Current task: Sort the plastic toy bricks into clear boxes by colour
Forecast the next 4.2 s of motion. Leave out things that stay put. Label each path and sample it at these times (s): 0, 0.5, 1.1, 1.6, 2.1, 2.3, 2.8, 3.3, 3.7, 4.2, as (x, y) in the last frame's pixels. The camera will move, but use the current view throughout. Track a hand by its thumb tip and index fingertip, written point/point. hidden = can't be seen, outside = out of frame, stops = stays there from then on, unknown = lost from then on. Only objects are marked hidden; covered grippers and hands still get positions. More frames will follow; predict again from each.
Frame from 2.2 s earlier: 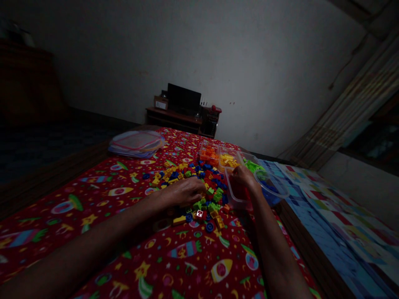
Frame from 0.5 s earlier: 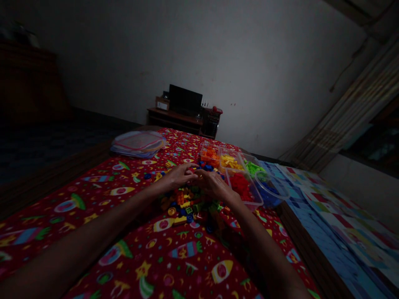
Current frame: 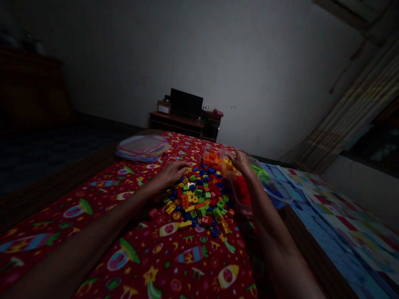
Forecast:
right hand: (228, 155)/(229, 151) (196, 184)/(193, 180) (221, 180)/(214, 176) (220, 176)/(215, 175) (211, 183)/(204, 178) (212, 180)/(208, 176) (216, 170)/(209, 168) (220, 167)/(214, 163) (274, 173)/(271, 169) (226, 170)/(221, 163)

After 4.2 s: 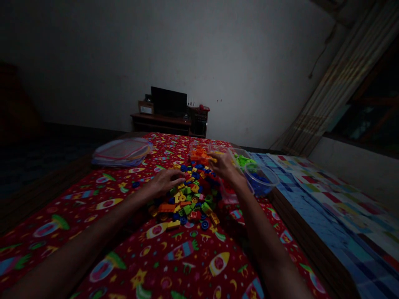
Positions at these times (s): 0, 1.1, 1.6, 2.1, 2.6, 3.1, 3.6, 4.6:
left hand: (186, 179)/(186, 179) (187, 173)/(184, 160) unknown
right hand: (212, 164)/(206, 157) (189, 176)/(184, 172) (255, 163)/(254, 161) (214, 171)/(211, 172) (205, 175)/(200, 173) (230, 167)/(227, 166) unknown

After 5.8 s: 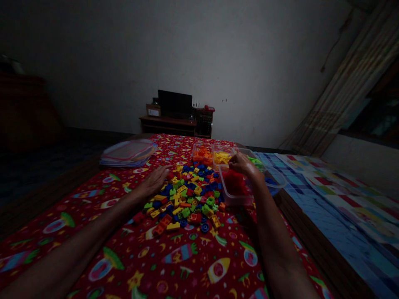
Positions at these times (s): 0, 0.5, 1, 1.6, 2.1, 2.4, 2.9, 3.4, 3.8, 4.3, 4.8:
pile of mixed toy bricks: (186, 196) (186, 196) (186, 196) (186, 196) (186, 196) (186, 196) (186, 196) (186, 196) (177, 194) (178, 188) (178, 198)
right hand: (231, 166)/(229, 170) (237, 165)/(234, 166) (209, 172)/(206, 174) (195, 181)/(193, 182) (190, 182)/(185, 173) (184, 180)/(180, 176) (212, 163)/(208, 161) (233, 160)/(231, 159) (142, 259)/(130, 248) (169, 200)/(164, 193) (202, 174)/(197, 168)

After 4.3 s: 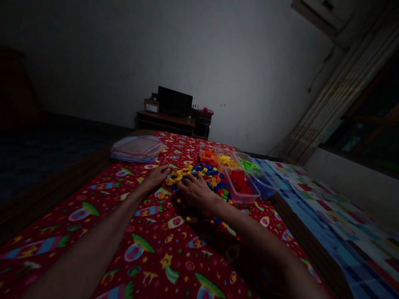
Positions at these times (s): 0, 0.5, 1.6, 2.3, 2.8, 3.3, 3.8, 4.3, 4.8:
pile of mixed toy bricks: (198, 184) (207, 191) stops
handful of yellow toy bricks: hidden hidden hidden (199, 173) (201, 176) (229, 156) hidden hidden hidden
left hand: (172, 170)/(175, 170) (182, 178)/(182, 173) (191, 172)/(187, 174) (200, 168)/(194, 163) (196, 161)/(199, 163) (182, 173)/(182, 171) (183, 176)/(181, 176) (184, 174)/(180, 177) (186, 169)/(182, 172)
right hand: (184, 195)/(179, 188) (213, 174)/(207, 168) (204, 178)/(202, 179) (201, 175)/(198, 170) (199, 178)/(198, 172) (227, 153)/(228, 150) (204, 180)/(202, 183) (202, 179)/(202, 180) (203, 176)/(200, 168)

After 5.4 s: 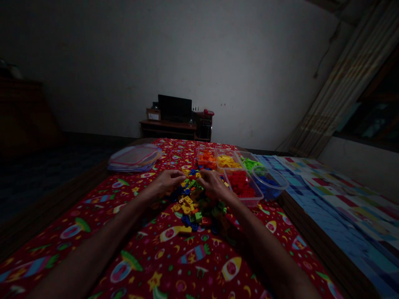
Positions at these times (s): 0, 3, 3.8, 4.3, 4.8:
left hand: (188, 178)/(186, 180) (172, 184)/(173, 181) (177, 211)/(182, 204) (193, 187)/(193, 180) unknown
right hand: (199, 179)/(199, 182) (221, 153)/(222, 149) (190, 198)/(190, 195) (201, 182)/(198, 183) (203, 182)/(200, 179)

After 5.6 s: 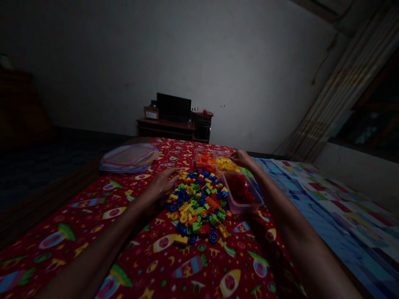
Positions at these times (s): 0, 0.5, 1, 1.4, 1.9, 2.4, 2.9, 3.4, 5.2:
left hand: (180, 176)/(182, 171) (169, 179)/(171, 177) (166, 181)/(170, 178) (173, 182)/(176, 181) (173, 199)/(176, 192) (172, 192)/(167, 195) (173, 188)/(167, 194) (174, 201)/(174, 199) unknown

